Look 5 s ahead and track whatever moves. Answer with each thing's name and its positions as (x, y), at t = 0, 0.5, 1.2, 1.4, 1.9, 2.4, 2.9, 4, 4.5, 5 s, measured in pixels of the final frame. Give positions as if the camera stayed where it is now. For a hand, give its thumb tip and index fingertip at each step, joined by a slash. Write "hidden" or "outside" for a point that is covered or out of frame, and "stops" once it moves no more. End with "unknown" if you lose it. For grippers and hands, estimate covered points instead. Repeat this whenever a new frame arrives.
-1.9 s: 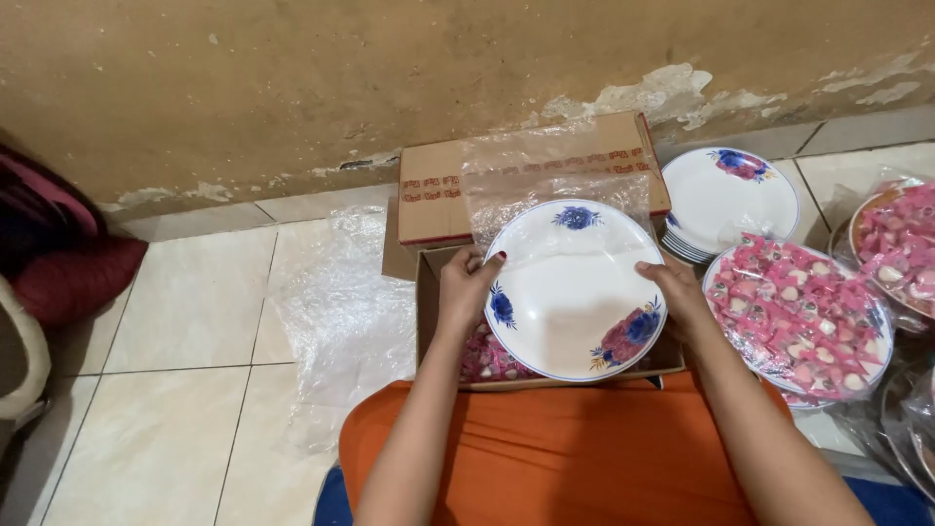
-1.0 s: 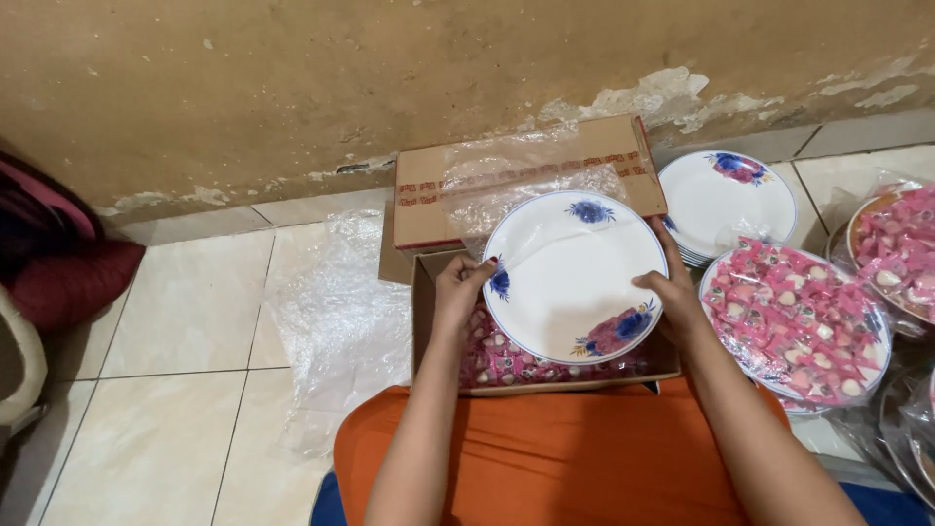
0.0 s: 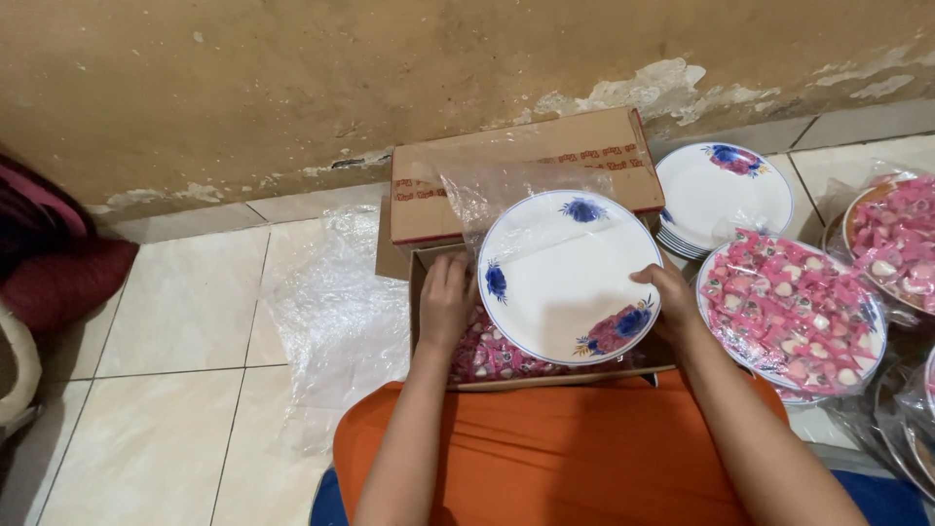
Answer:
white plate with blue and red flowers: (568, 278) (568, 279) (579, 253) (573, 242) (544, 225) (548, 202) (526, 190) (502, 186) stops
clear plastic bag: (526, 212) (517, 211) (539, 211) (540, 214) (543, 209) (555, 209) (533, 210) (507, 221) (513, 204) (523, 197)
left hand: (477, 265)/(469, 258) (481, 288)/(472, 280) (499, 286)/(497, 288) (504, 287)/(500, 290) (482, 287)/(477, 289) (480, 307)/(477, 303) (473, 328)/(466, 329) (460, 311)/(453, 295) (445, 258)/(448, 260) (432, 237)/(445, 245)
right hand: (635, 279)/(639, 240) (633, 274)/(635, 239) (642, 270)/(659, 230) (633, 266)/(652, 235) (602, 262)/(609, 266) (552, 253)/(564, 241) (546, 240)/(556, 228) (580, 320)/(622, 267) (592, 275)/(593, 266) (592, 218)/(588, 226)

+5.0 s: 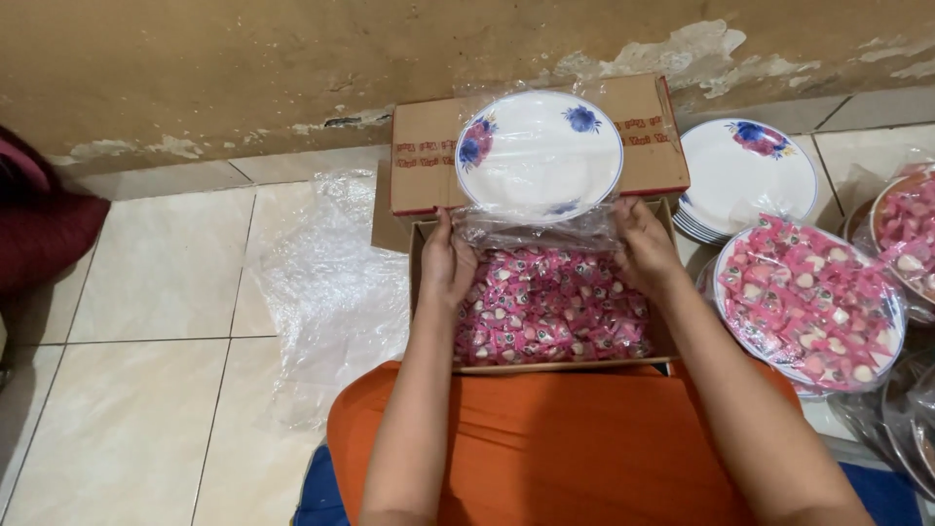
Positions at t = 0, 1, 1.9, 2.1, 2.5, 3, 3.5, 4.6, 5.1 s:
left hand: (437, 212)/(451, 221) (467, 208)/(470, 209) (508, 224)/(489, 223) (492, 217)/(476, 217) (482, 236)/(467, 220) (470, 206)/(465, 209) (494, 211)/(478, 189) (511, 355)/(513, 334) (486, 304)/(488, 307)
right hand: (614, 196)/(608, 205) (630, 179)/(629, 189) (599, 214)/(619, 186) (582, 221)/(610, 195) (624, 202)/(628, 199) (615, 167)/(613, 179) (561, 214)/(570, 192) (564, 350)/(548, 322) (600, 288)/(589, 262)

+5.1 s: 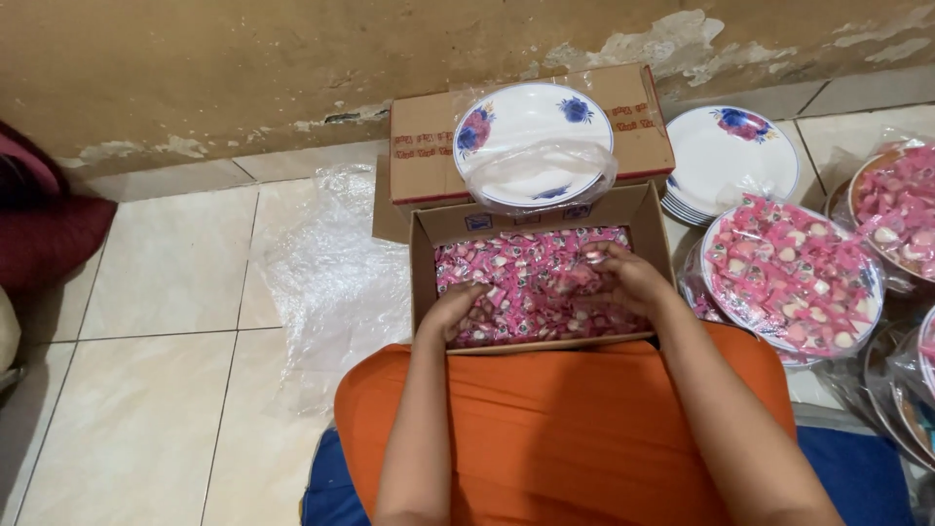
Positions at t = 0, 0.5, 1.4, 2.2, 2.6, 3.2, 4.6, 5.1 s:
handful of pink wrapped candies: (596, 270) (601, 270) (605, 273) (579, 223) (522, 177) (530, 175) stops
handful of pink wrapped candies: (476, 305) (474, 301) (469, 293) (465, 294) (463, 293) (510, 179) stops
left hand: (487, 287)/(488, 291) (500, 347)/(494, 326) (454, 265)/(469, 265) (450, 276)/(458, 277) (448, 276)/(457, 277) (511, 157)/(515, 153) (472, 296)/(465, 288) (467, 291)/(474, 275)
right hand: (595, 266)/(584, 244) (600, 245)/(593, 245) (594, 274)/(604, 265) (576, 210)/(568, 194) (539, 152)/(534, 153) (597, 294)/(595, 286) (594, 273)/(593, 268) (613, 277)/(597, 249)

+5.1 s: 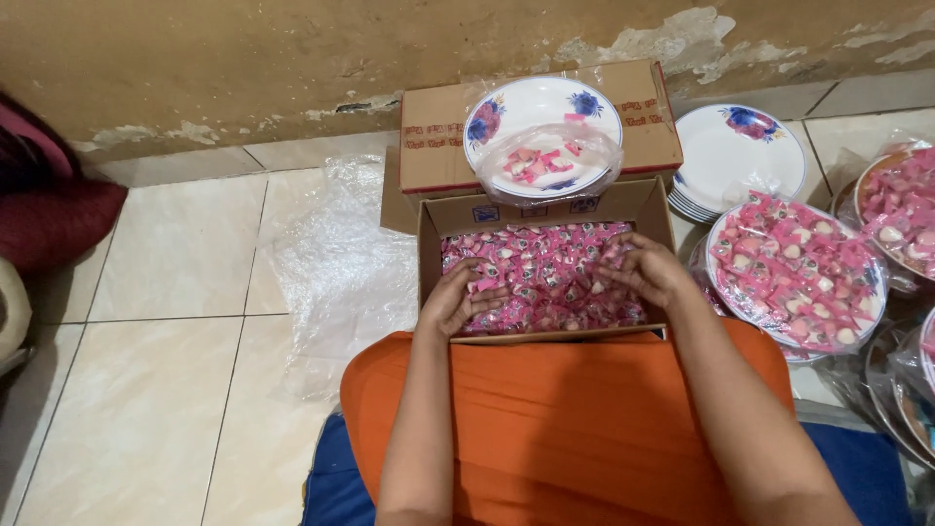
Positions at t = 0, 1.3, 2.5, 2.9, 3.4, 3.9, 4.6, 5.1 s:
handful of pink wrapped candies: (618, 263) (582, 158) hidden hidden hidden hidden hidden hidden
handful of pink wrapped candies: (481, 286) (471, 282) (512, 242) (525, 170) hidden hidden hidden hidden
handful of pink wrapped candies: hidden hidden hidden hidden (579, 303) (623, 267) (620, 262) (597, 289)
handful of pink wrapped candies: hidden hidden hidden hidden (527, 309) (491, 275) stops
left hand: (478, 277)/(486, 261) (473, 267)/(462, 265) (523, 234)/(529, 218) (538, 167)/(532, 166) (521, 330)/(518, 303) (497, 275)/(491, 252) (485, 265)/(483, 258) (476, 259)/(485, 260)
right hand: (625, 270)/(611, 241) (585, 141)/(594, 122) (610, 270)/(604, 266) (606, 277)/(600, 270) (595, 313)/(583, 297) (627, 244)/(622, 236) (634, 247)/(617, 234) (593, 296)/(595, 279)

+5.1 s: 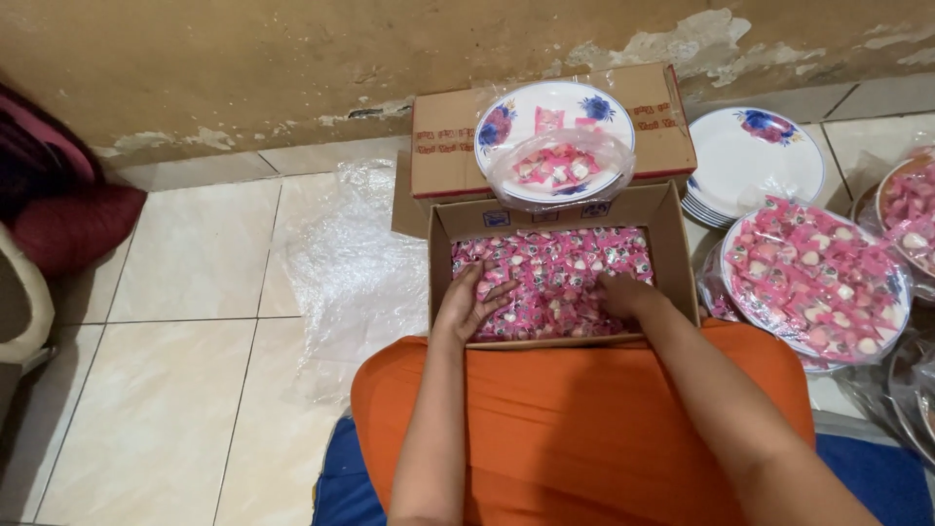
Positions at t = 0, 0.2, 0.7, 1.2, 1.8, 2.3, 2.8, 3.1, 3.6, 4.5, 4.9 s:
handful of pink wrapped candies: (602, 295) (598, 289) (637, 257) (583, 162) hidden hidden hidden hidden hidden hidden hidden
handful of pink wrapped candies: (489, 286) (490, 283) (491, 284) (490, 288) (543, 169) hidden hidden hidden hidden hidden hidden
handful of pink wrapped candies: hidden hidden hidden hidden hidden (582, 302) (613, 274) (630, 269) (606, 296) (628, 267) (635, 256)
handful of pink wrapped candies: hidden hidden hidden hidden hidden (536, 312) (512, 293) (494, 287) stops
left hand: (478, 266)/(487, 267) (483, 270)/(489, 259) (482, 270)/(487, 257) (485, 275)/(488, 261) (498, 145)/(535, 147) (532, 335)/(531, 310) (516, 297)/(517, 289) (502, 276)/(502, 264) (489, 267)/(496, 257) (481, 261)/(491, 257) (482, 261)/(488, 260)
right hand: (598, 302)/(599, 284) (593, 287)/(595, 281) (638, 238)/(648, 230) (589, 149)/(600, 113) (638, 248)/(634, 242) (597, 325)/(585, 300) (611, 273)/(604, 264) (635, 251)/(634, 250) (599, 305)/(611, 301) (627, 234)/(635, 248) (652, 212)/(650, 236)

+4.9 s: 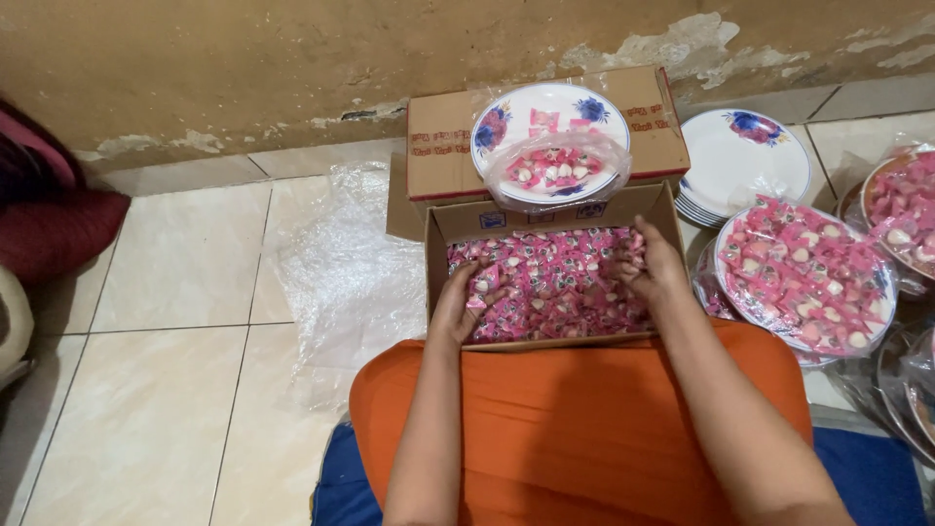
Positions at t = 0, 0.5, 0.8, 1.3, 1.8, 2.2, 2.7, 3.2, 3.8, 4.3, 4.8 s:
handful of pink wrapped candies: (625, 259) (589, 168) hidden hidden hidden hidden hidden hidden hidden hidden hidden
handful of pink wrapped candies: (481, 288) (479, 297) (542, 163) hidden hidden hidden hidden hidden hidden hidden hidden
handful of pink wrapped candies: hidden hidden hidden hidden hidden (581, 301) (629, 267) (623, 273) (591, 293) (565, 191) (571, 168)
handful of pink wrapped candies: hidden hidden hidden hidden hidden hidden (490, 286) (485, 291) (481, 287) (480, 283) (511, 266)
left hand: (474, 263)/(480, 262) (482, 279)/(483, 267) (550, 185)/(561, 162) (583, 169)/(580, 156) (547, 228)/(544, 213) (509, 332)/(503, 315) (507, 282)/(496, 273) (474, 269)/(481, 271) (454, 253)/(481, 255) (459, 256)/(482, 255) (503, 256)/(517, 240)
right hand: (642, 215)/(639, 239) (627, 142)/(596, 153) (650, 217)/(630, 230) (649, 216)/(627, 232) (577, 294)/(582, 261) (598, 320)/(580, 295) (641, 239)/(633, 236) (622, 251)/(621, 250) (586, 301)/(589, 293) (566, 177)/(559, 170) (656, 239)/(636, 239)

